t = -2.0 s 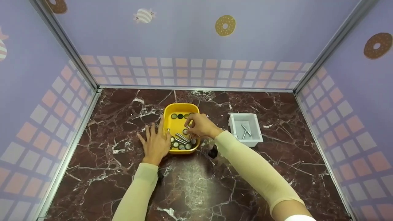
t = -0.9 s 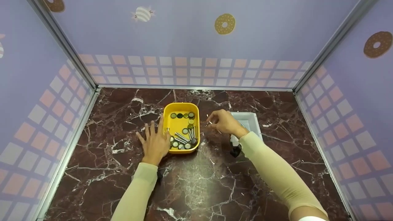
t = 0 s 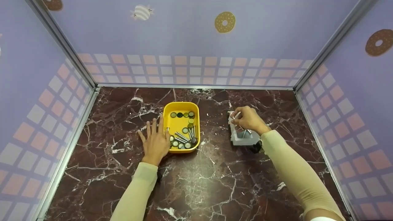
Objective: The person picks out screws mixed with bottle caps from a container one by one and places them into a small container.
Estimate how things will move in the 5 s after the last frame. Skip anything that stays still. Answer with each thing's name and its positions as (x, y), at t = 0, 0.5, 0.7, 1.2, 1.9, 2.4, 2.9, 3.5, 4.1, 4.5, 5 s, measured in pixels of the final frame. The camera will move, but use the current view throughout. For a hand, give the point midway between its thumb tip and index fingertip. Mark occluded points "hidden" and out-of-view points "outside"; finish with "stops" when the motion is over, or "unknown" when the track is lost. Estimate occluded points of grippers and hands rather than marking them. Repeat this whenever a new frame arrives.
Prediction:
silver screw: (236, 116) (243, 115) (243, 116) hidden hidden (240, 130) stops
right hand: (229, 118) (236, 118) (237, 119) (238, 120) (238, 116) (220, 113) (188, 123) (178, 134) (178, 136) (178, 132) (180, 130)

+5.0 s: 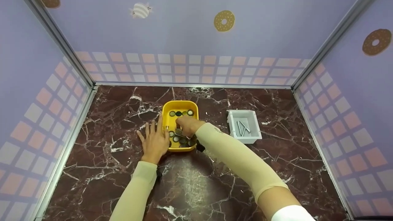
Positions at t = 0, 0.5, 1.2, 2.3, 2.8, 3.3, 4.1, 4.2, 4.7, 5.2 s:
silver screw: hidden (180, 127) (184, 127) (200, 126) (210, 125) (222, 122) (235, 119) (236, 119) (237, 121) (238, 124)
right hand: (179, 129) (178, 125) (182, 127) (196, 125) (206, 124) (218, 121) (232, 118) (233, 118) (234, 120) (235, 123)

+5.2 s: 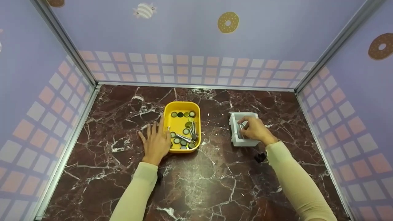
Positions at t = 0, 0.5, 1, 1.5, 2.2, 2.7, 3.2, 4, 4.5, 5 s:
silver screw: (183, 138) (183, 138) (183, 138) (183, 138) (183, 138) hidden hidden hidden hidden (182, 129)
right hand: (237, 125) (238, 125) (229, 121) (214, 124) (190, 130) (178, 131) (176, 133) (177, 133) (176, 130) (176, 128)

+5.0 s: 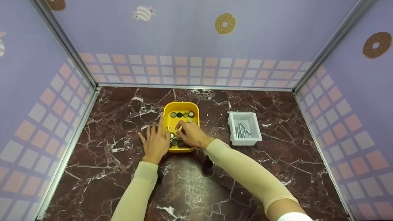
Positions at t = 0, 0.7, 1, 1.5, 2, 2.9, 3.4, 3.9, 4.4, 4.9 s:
silver screw: (181, 128) (188, 125) (197, 122) (216, 118) (235, 116) (239, 119) (238, 121) hidden hidden hidden
right hand: (175, 128) (184, 124) (193, 121) (213, 117) (229, 114) (233, 121) (233, 122) (232, 115) (220, 115) (197, 124)

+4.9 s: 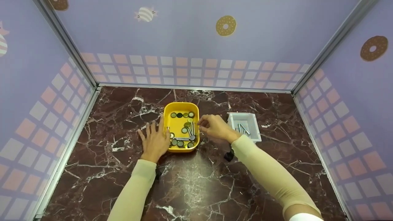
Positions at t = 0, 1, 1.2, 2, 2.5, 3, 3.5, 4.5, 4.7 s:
silver screw: (168, 129) (168, 129) (172, 126) hidden hidden hidden (180, 128) (191, 125) (195, 123)
right hand: (197, 124) (169, 135) (172, 132) (181, 126) (180, 128) (178, 129) (178, 126) (187, 124) (191, 123)

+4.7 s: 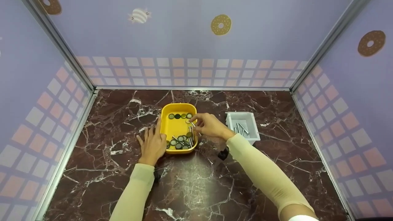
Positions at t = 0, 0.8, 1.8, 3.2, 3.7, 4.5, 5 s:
silver screw: (193, 124) (214, 120) (234, 119) hidden hidden (241, 131) (241, 131)
right hand: (189, 124) (209, 118) (231, 117) (230, 115) (207, 119) (182, 133) (179, 131)

